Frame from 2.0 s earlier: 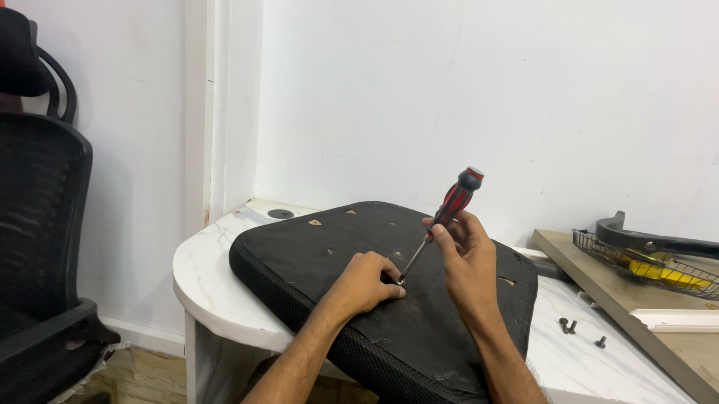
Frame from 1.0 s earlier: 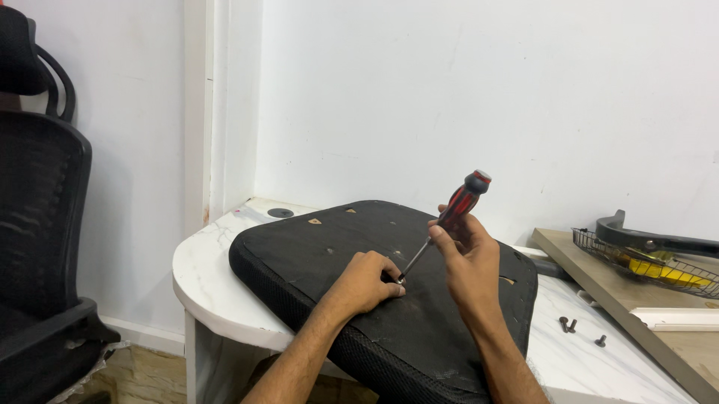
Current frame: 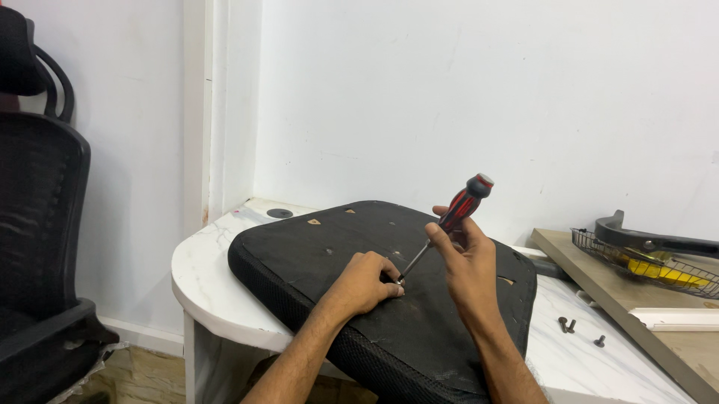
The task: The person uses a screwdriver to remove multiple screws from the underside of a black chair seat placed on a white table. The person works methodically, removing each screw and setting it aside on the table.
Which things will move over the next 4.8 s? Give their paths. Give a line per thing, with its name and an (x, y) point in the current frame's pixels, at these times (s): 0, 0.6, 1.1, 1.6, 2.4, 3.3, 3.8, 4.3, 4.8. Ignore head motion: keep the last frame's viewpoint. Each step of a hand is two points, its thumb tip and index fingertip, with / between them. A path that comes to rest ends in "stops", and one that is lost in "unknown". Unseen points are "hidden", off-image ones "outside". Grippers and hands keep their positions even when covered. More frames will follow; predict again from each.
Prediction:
red and black screwdriver: (454, 214) (455, 209) (439, 238) (410, 265) (606, 316) (609, 309) (587, 311) (543, 344) (537, 341)
long silver screw: (400, 281) (401, 280) (398, 271) hidden hidden (597, 351) stops
left hand: (403, 292)/(397, 284) (405, 288)/(398, 285) (400, 271)/(401, 262) (391, 260)/(390, 263) (403, 272)/(400, 266) (403, 274)/(400, 268) (401, 274)/(399, 267) (310, 249)/(271, 231) (281, 252)/(239, 251)
right hand: (431, 231)/(436, 219) (444, 224)/(443, 212) (421, 243)/(423, 240) (389, 279)/(396, 256) (590, 331)/(603, 330) (585, 316)/(607, 321) (558, 309)/(575, 331) (512, 328)/(525, 377) (494, 338)/(519, 353)

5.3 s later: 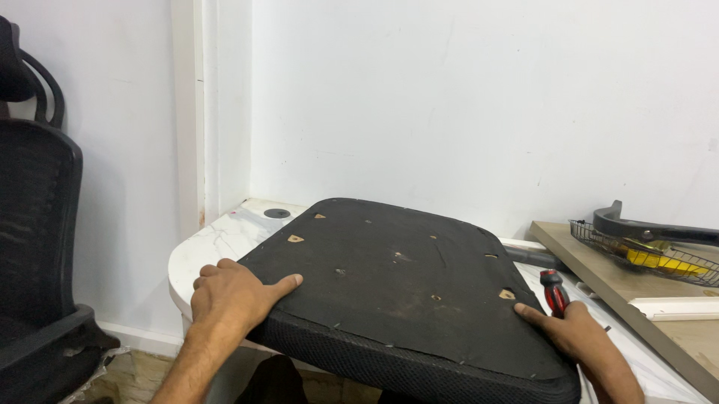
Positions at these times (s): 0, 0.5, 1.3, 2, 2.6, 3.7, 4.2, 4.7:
red and black screwdriver: (559, 306) (485, 220) (397, 212) (384, 205) stops
small metal screw: (339, 272) (339, 272) (340, 284) (344, 283) (345, 285) (339, 287) stops
left hand: (300, 283)/(230, 285) (350, 288)/(339, 280) (351, 281)/(347, 277) stops
right hand: (525, 309)/(563, 325) (469, 226)/(482, 219) (379, 210)/(393, 216) (370, 216)/(381, 204) (373, 217)/(381, 210) (367, 226)/(371, 217) (380, 218)/(382, 202) (379, 222)/(381, 207)

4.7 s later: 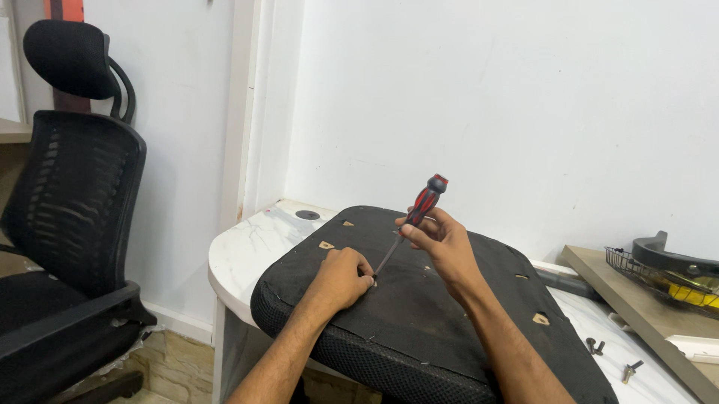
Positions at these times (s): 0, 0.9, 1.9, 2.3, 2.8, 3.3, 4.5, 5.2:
left hand: (371, 281)/(368, 277) (365, 278)/(369, 276) (372, 281)/(370, 277) (371, 281)/(370, 275) (364, 278)/(369, 276) (368, 278)/(370, 276) (354, 261)/(372, 250) (375, 285)/(374, 274)

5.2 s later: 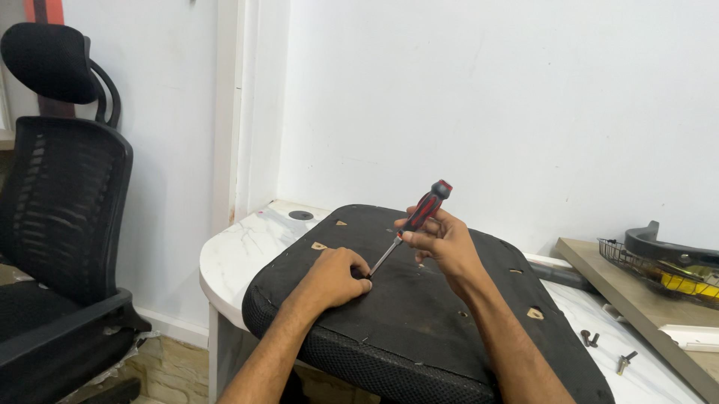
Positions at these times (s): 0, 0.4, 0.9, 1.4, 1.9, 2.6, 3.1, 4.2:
left hand: (368, 283)/(367, 272) (369, 283)/(366, 274) (368, 282)/(365, 274) (371, 281)/(364, 278) (353, 272)/(361, 272) (356, 276)/(362, 275) stops

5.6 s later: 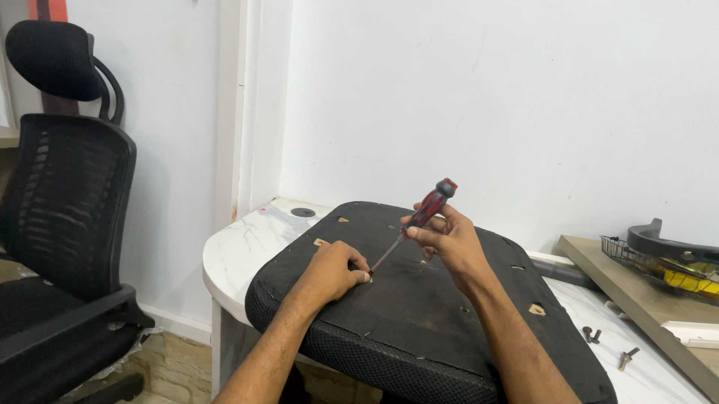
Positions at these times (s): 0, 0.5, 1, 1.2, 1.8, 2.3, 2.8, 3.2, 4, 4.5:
red and black screwdriver: (422, 214) (424, 216) (427, 217) (429, 220) (445, 215) (441, 213) (421, 200) (418, 210) (417, 211) (411, 209)
left hand: (368, 278)/(366, 273) (367, 276)/(367, 271) (366, 275)/(366, 271) (369, 277)/(367, 273) (326, 264)/(302, 249) (323, 261)/(298, 260) (366, 277)/(362, 275) (372, 282)/(371, 283) (379, 286)/(372, 284) (378, 287)/(372, 284)
right hand: (409, 231)/(414, 211) (408, 227)/(416, 212) (408, 228)/(416, 212) (414, 226)/(424, 206) (429, 217)/(447, 203) (421, 216)/(443, 212) (405, 200)/(424, 191) (400, 214)/(419, 201) (399, 226)/(406, 216) (399, 223)/(402, 211)

